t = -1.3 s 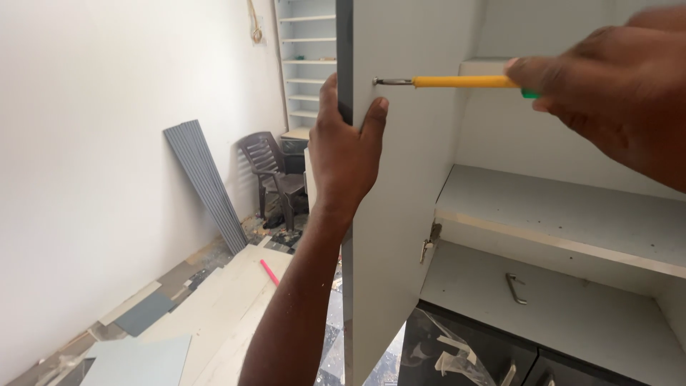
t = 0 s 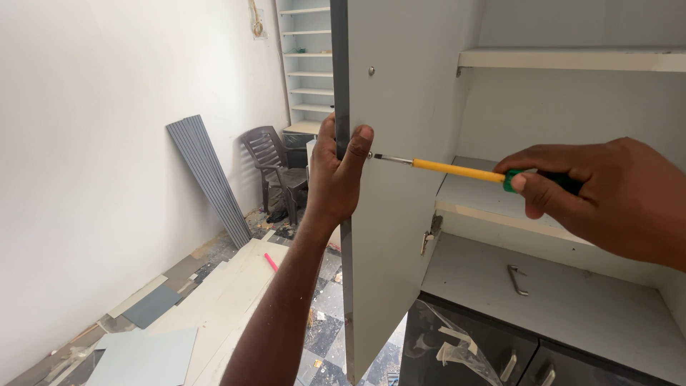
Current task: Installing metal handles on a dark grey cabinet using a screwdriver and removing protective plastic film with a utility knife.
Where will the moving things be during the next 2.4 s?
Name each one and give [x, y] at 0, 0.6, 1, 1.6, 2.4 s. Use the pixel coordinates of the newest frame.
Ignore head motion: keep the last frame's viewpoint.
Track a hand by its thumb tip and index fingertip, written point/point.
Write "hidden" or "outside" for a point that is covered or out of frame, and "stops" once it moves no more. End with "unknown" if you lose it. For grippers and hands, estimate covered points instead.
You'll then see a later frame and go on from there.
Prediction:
yellow screwdriver with green handle: [477, 174] [471, 172] [469, 170] [462, 178] [460, 166]
grey cabinet door: [394, 161] [394, 162] [391, 164] [388, 171] [384, 183]
right hand: [517, 185]/[509, 179] [512, 194]/[505, 175] [499, 193]/[497, 169] [508, 216]/[488, 181] [514, 206]/[481, 160]

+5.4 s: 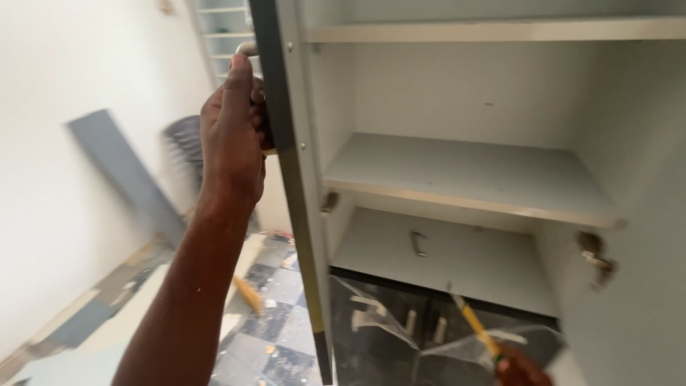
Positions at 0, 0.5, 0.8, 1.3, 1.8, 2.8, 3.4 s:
yellow screwdriver with green handle: [479, 330] [360, 88] [313, 54] [319, 55] [317, 57] [320, 60] [303, 63]
grey cabinet door: [300, 172] [255, 130] [260, 123] [257, 128] [260, 129] [258, 130] [252, 130]
left hand: [240, 60]/[258, 104] [149, 53]/[197, 56] [157, 47]/[205, 62] [168, 46]/[209, 58] [173, 48]/[214, 62] [170, 48]/[214, 61] [165, 52]/[207, 60]
right hand: [507, 377]/[503, 360] [400, 113]/[394, 83] [355, 72]/[347, 45] [363, 57]/[354, 52] [358, 60]/[352, 55] [362, 63]/[357, 57] [326, 77]/[336, 62]

